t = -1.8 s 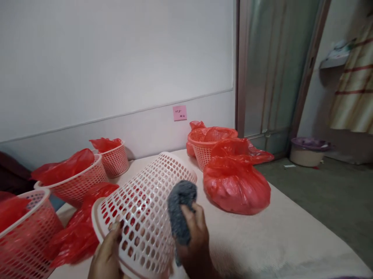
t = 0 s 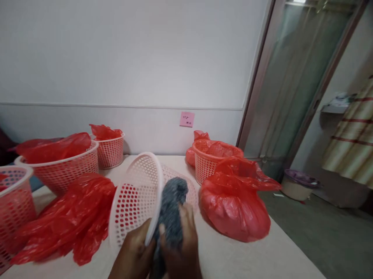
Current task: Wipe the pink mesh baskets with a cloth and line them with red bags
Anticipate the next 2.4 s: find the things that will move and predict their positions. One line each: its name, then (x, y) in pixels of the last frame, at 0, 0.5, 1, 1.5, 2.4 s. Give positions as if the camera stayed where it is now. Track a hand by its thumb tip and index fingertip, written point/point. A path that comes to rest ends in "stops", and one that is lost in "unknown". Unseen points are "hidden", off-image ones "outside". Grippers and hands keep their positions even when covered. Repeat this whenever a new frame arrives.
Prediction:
pink mesh basket: (149, 203) (156, 209) (151, 203) (148, 198) (171, 196)
blue-grey cloth: (172, 211) (201, 213) (184, 223) (162, 244) (205, 232)
left hand: (165, 239)/(168, 227) (139, 220)/(136, 211) (135, 213)/(131, 203) (122, 211)/(125, 198) (173, 265)/(179, 236)
right hand: (165, 223)/(172, 202) (195, 218)/(201, 205) (179, 230)/(186, 213) (148, 269)/(162, 243) (200, 219)/(208, 209)

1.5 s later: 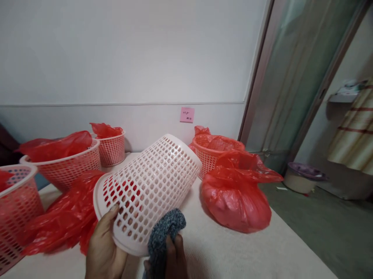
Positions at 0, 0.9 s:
pink mesh basket: (148, 192) (171, 190)
blue-grey cloth: (164, 236) (205, 223)
left hand: (123, 205)/(126, 193) (174, 255)/(179, 228)
right hand: (152, 259)/(164, 235) (200, 211)/(208, 202)

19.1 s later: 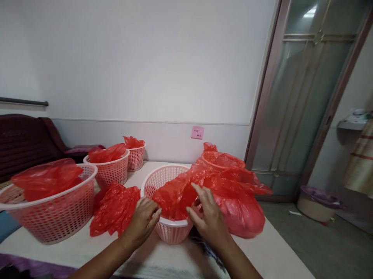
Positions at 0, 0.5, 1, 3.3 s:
pink mesh basket: (170, 206) (172, 207) (172, 206) (174, 217)
red plastic bag: (178, 195) (178, 185) (186, 184) (179, 215)
left hand: (161, 210)/(158, 217) (159, 205)/(158, 207) (180, 193)/(180, 183) unknown
right hand: (193, 205)/(193, 183) (194, 169)/(190, 167) (195, 176)/(190, 174) (218, 206)/(213, 203)

